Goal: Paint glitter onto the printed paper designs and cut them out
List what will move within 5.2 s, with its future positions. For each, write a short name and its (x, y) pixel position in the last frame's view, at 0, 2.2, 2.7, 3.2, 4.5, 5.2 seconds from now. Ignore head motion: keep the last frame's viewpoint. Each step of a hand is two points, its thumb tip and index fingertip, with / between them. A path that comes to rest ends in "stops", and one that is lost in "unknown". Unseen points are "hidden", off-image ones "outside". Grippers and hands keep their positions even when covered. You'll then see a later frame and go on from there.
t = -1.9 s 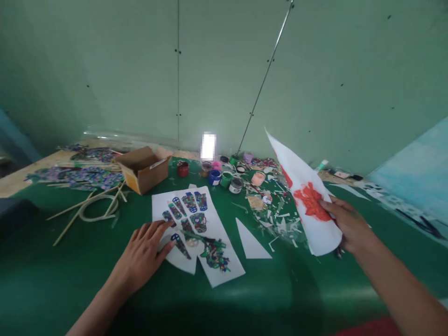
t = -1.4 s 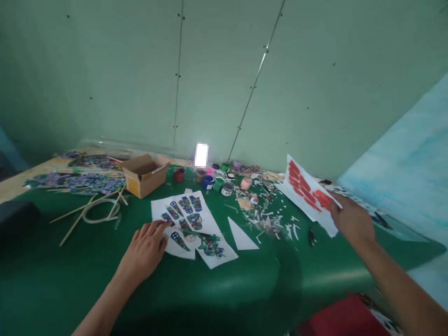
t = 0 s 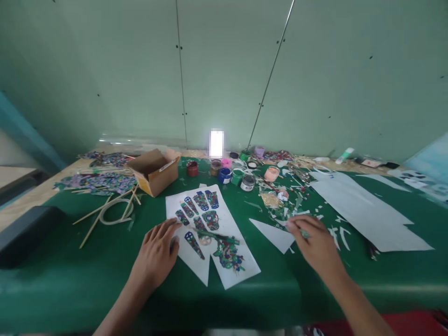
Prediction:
white sheet with colorful printed designs: (209, 233) (209, 233) (209, 233) (209, 233) (204, 228) (201, 220)
metal scissors: (300, 175) (308, 178) (323, 170) (331, 196) (335, 201) (335, 201)
green craft knife: (215, 236) (215, 236) (215, 236) (215, 236) (229, 208) (222, 213)
right hand: (291, 222)/(289, 227) (299, 174)/(307, 173) (315, 171)/(319, 172) (319, 173)/(317, 178) (234, 217)/(227, 211) (232, 219)/(219, 213)

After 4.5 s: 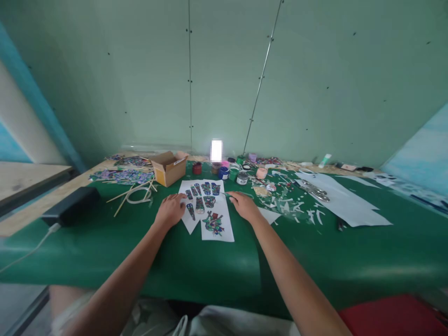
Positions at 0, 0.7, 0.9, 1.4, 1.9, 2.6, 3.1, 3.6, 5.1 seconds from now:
green craft knife: (226, 193) (221, 198) (221, 200) (229, 197) (222, 194) (238, 203) (216, 192) (222, 198) (228, 194)
right hand: (230, 198)/(224, 195) (228, 200)/(218, 197) (226, 201)/(216, 199) (236, 198)/(228, 197) (228, 197)/(223, 193) (240, 205)/(237, 203) (214, 198)/(218, 196) (221, 205)/(226, 203) (225, 197)/(225, 194)

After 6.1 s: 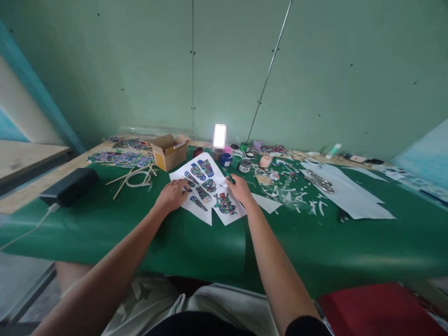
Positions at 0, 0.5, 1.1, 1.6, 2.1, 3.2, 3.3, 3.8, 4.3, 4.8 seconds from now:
white sheet with colorful printed designs: (207, 188) (208, 192) (205, 188) (201, 197) stops
green craft knife: (230, 179) (234, 177) (233, 175) (230, 200) (226, 201) (225, 189) (228, 184) (245, 185) (222, 191) (214, 196)
small white paper offcut: hidden hidden hidden hidden hidden (219, 191) (225, 186) (239, 184) stops
left hand: (184, 192)/(190, 189) (184, 193)/(191, 187) (224, 217)/(230, 211) (214, 245)/(216, 226) (212, 243)/(216, 227) (212, 240)/(215, 226) (212, 241)/(215, 226) (208, 237)/(216, 225) (188, 228)/(192, 223) (189, 228)/(193, 221)
right hand: (226, 180)/(224, 181) (230, 180)/(229, 181) (234, 179)/(231, 176) (235, 200)/(234, 204) (230, 201)/(232, 205) (221, 193)/(226, 187) (227, 190)/(230, 185) (240, 183)/(241, 184) (225, 193)/(222, 191) (219, 196)/(217, 197)

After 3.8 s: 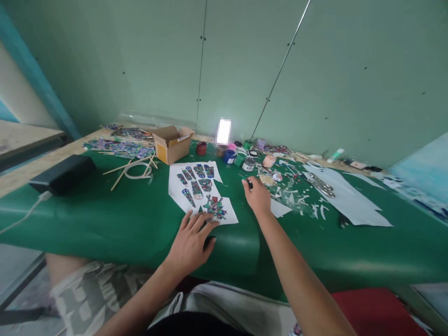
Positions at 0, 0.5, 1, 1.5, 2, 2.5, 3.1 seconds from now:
green craft knife: (249, 183) (225, 188) (217, 192) (234, 188) (223, 192) (218, 193) (221, 196)
left hand: (211, 235)/(219, 223) (190, 224)/(195, 219) (191, 224)/(195, 218) (197, 225)/(200, 217) (193, 200)/(194, 193) (194, 204)/(197, 197) (194, 204)/(198, 197)
right hand: (244, 181)/(245, 182) (229, 191)/(225, 188) (222, 193)/(219, 193) (240, 191)/(235, 189) (226, 195)/(222, 190) (221, 196)/(218, 191) (226, 200)/(221, 195)

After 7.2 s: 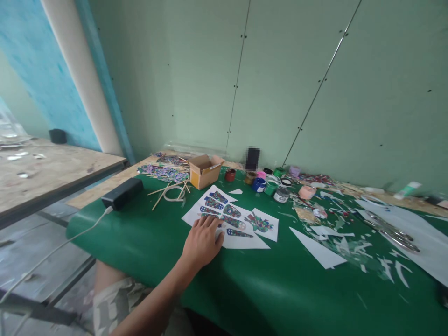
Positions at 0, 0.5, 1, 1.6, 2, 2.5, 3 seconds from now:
green craft knife: hidden hidden outside (322, 310) (316, 303) (327, 319) (327, 312)
left hand: (221, 231)/(223, 224) (221, 231)/(223, 224) (221, 230)/(224, 223) (224, 228)/(225, 220) (225, 227)/(227, 221) (269, 293)/(264, 319) (283, 318)/(270, 326)

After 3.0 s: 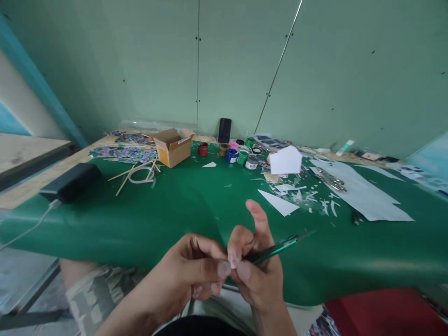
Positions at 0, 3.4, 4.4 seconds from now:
white sheet with colorful printed designs: (281, 157) (300, 136) (202, 195)
left hand: (235, 267)/(227, 276) (211, 182)/(208, 187) (181, 185)/(184, 177)
right hand: (239, 262)/(248, 204) (294, 166)/(293, 165) (235, 185)/(237, 184)

